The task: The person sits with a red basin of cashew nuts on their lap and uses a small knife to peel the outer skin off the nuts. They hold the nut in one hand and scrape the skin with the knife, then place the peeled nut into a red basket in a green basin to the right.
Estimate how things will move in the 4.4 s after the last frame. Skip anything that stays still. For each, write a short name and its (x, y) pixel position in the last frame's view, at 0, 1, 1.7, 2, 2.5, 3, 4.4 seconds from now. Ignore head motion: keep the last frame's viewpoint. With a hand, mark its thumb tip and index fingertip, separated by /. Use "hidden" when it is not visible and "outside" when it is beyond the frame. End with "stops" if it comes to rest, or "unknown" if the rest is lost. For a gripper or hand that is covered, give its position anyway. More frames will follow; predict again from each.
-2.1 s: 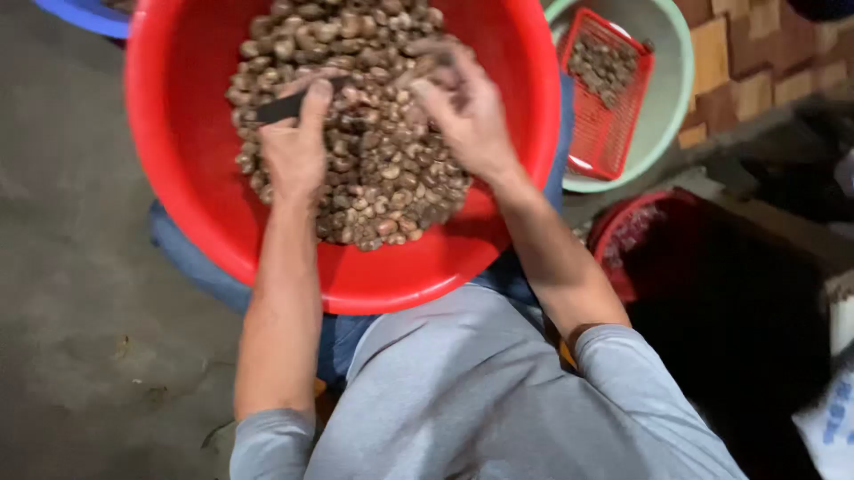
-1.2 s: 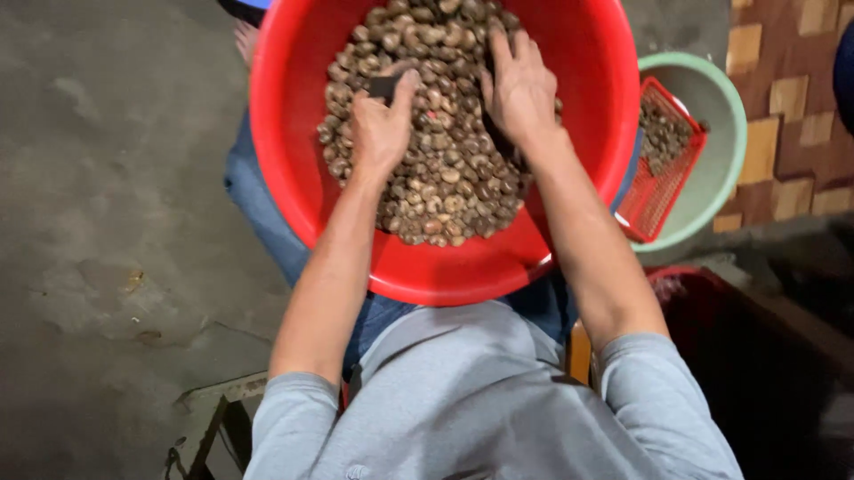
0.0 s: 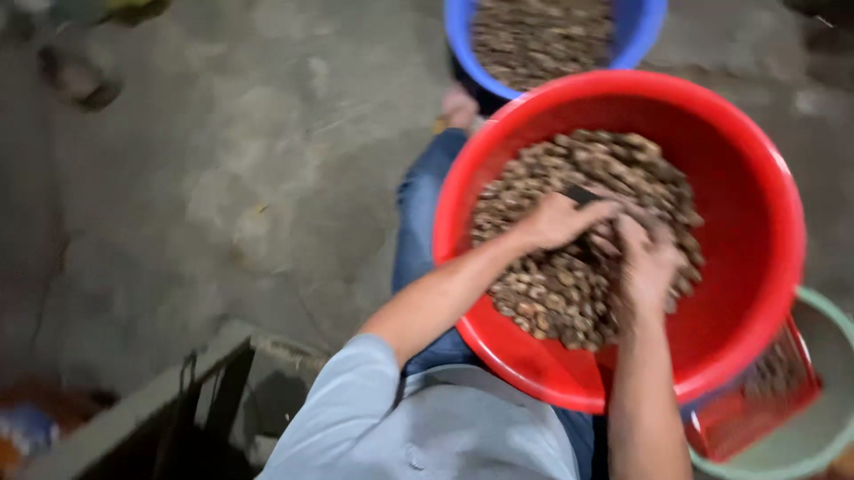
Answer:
small dark knife: (582, 196) (584, 192) (583, 192) (578, 190) (585, 201) (598, 208) (599, 206)
cashew nut: (627, 213) (699, 243) hidden hidden hidden hidden hidden
left hand: (629, 198)/(625, 199) (609, 202)/(592, 227) (609, 199)/(610, 205) (604, 196)/(603, 202) (608, 212)/(603, 217) (625, 221)/(620, 212) (628, 219)/(631, 213)
right hand: (620, 217)/(627, 208) (698, 249)/(711, 243) outside (676, 241)/(683, 237) (645, 229)/(658, 206) (632, 232)/(634, 218) (643, 230)/(645, 214)

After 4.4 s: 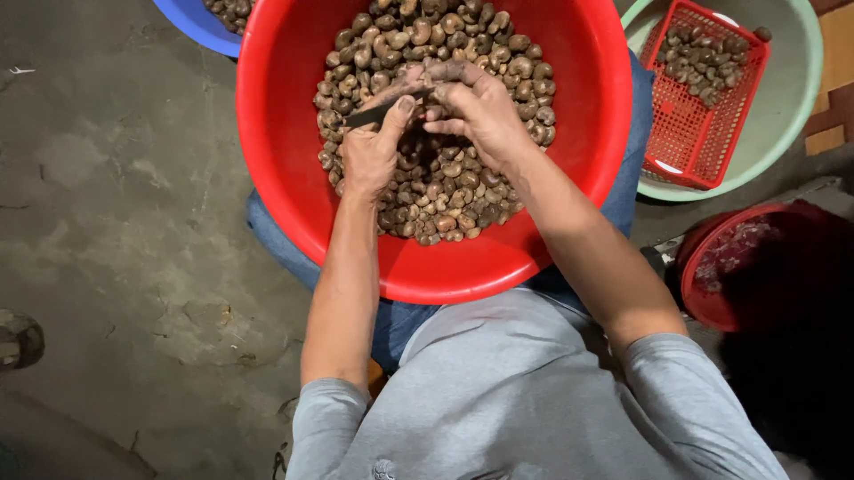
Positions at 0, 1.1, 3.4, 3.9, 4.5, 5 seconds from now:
small dark knife: (379, 112) (379, 116) (384, 108) (392, 118) (409, 129) (362, 111)
left hand: (409, 101)/(413, 88) (410, 101)/(420, 92) (419, 98)/(422, 115) (424, 117)/(430, 122) (428, 119)/(429, 113) (404, 90)/(378, 79)

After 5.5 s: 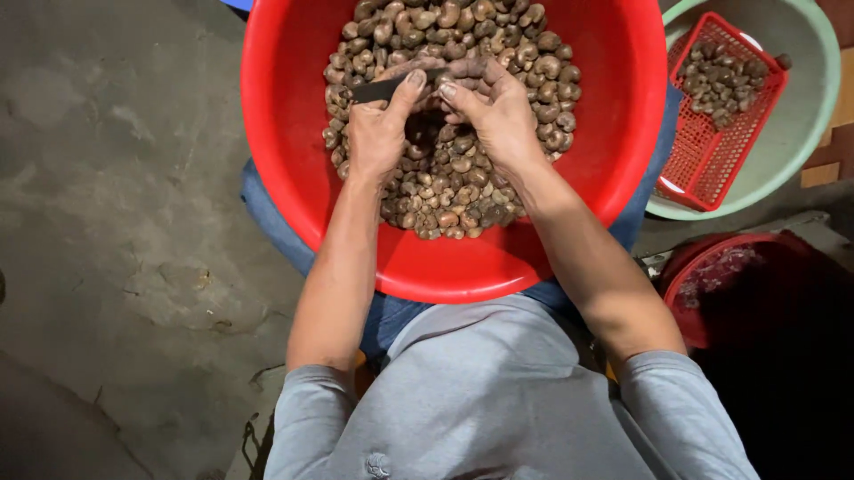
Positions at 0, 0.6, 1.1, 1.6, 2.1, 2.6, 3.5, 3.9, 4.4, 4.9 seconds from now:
cashew nut: (444, 81) (452, 87) (454, 90) (535, 64) hidden hidden hidden hidden hidden hidden
left hand: (420, 79)/(422, 70) (424, 83)/(434, 71) (428, 86)/(438, 74) (414, 75)/(418, 65) (411, 74)/(422, 60) (396, 70)/(397, 53) (430, 83)/(432, 70) (431, 84)/(433, 70) (430, 83)/(434, 71) (425, 80)/(431, 68)
right hand: (443, 88)/(451, 71) (447, 95)/(465, 84) (449, 98)/(470, 90) (531, 72)/(540, 55) (787, 118)/(809, 117) (427, 10)/outside (454, 81)/(457, 56) (453, 92)/(457, 54) (463, 92)/(464, 54) (466, 99)/(462, 64)

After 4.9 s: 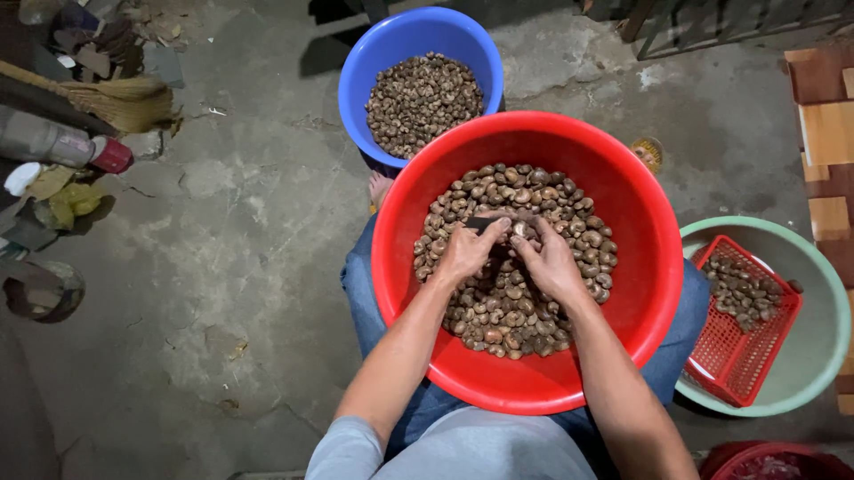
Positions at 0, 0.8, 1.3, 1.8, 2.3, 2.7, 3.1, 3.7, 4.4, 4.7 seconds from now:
small dark knife: (483, 224) (484, 224) (481, 230) (489, 231) (516, 235) (500, 232) (476, 224) (490, 225) hidden hidden
cashew nut: (520, 229) (518, 231) (516, 231) (521, 226) (530, 226) (532, 231) (560, 232) (768, 319) hidden hidden
left hand: (506, 219)/(510, 214) (505, 223)/(510, 216) (522, 211)/(510, 224) (522, 222)/(519, 226) (550, 217)/(527, 252) (530, 222)/(526, 234) (504, 220)/(502, 215) (506, 223)/(508, 232) (501, 223)/(498, 225) (501, 214)/(508, 206)
right hand: (529, 240)/(530, 218) (514, 242)/(518, 228) (510, 238)/(525, 220) (514, 234)/(520, 215) (525, 235)/(526, 217) (524, 238)/(525, 223) (551, 233)/(567, 214) (754, 314)/(775, 306) (519, 203)/(523, 179) (526, 207)/(537, 204)

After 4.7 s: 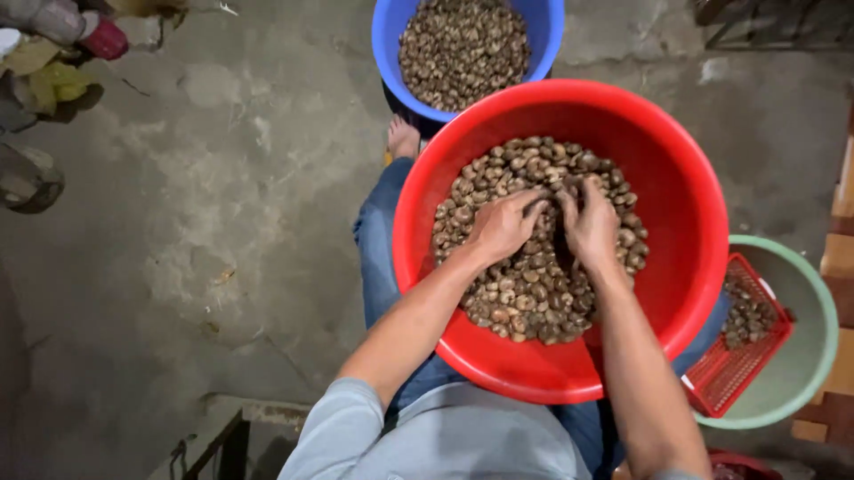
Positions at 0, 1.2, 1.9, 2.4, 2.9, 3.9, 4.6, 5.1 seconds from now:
small dark knife: hidden (522, 198) (518, 195) (513, 194) (515, 192) (521, 200) (522, 194) (509, 186)
cashew nut: hidden (559, 208) (560, 210) (558, 208) (559, 205) (665, 244) hidden hidden
right hand: (562, 193)/(573, 192) (559, 214)/(564, 201) (560, 215)/(568, 204) (555, 214)/(564, 208) (561, 210)/(555, 216) (674, 255)/(667, 256) (793, 315)/(784, 313) (563, 225)/(566, 213)

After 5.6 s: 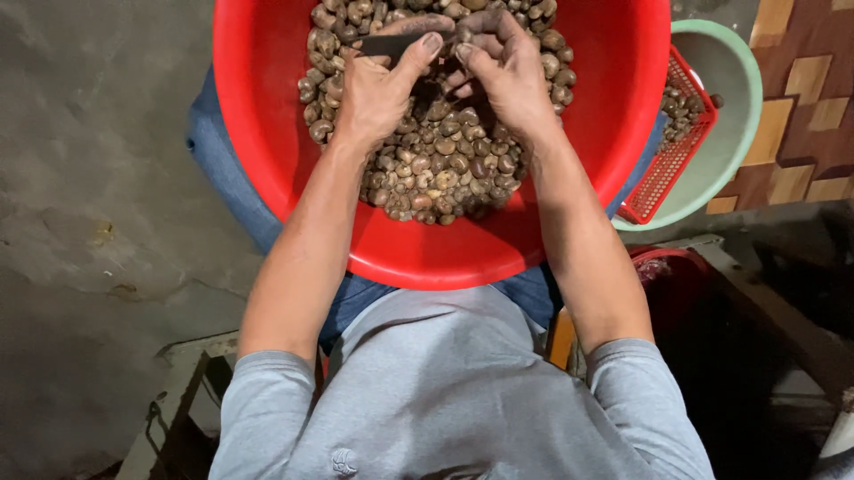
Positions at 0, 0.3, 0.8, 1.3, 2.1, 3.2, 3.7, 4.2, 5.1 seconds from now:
cashew nut: (462, 40) (460, 37) (463, 41) (458, 44) (451, 60) hidden hidden hidden hidden
left hand: (436, 37)/(447, 24) (438, 42)/(448, 24) (439, 46)/(450, 26) (433, 42)/(440, 26) (432, 47)/(441, 38) (427, 43)/(427, 46) (425, 47)/(413, 49) (427, 46)/(439, 47) (441, 54)/(452, 38)
right hand: (458, 47)/(463, 30) (461, 40)/(452, 10) (464, 46)/(442, 23) (459, 49)/(443, 27) (441, 70)/(451, 52) (727, 139)/(760, 132) (485, 91)/(499, 59) (473, 60)/(476, 44) (470, 62)/(461, 35)

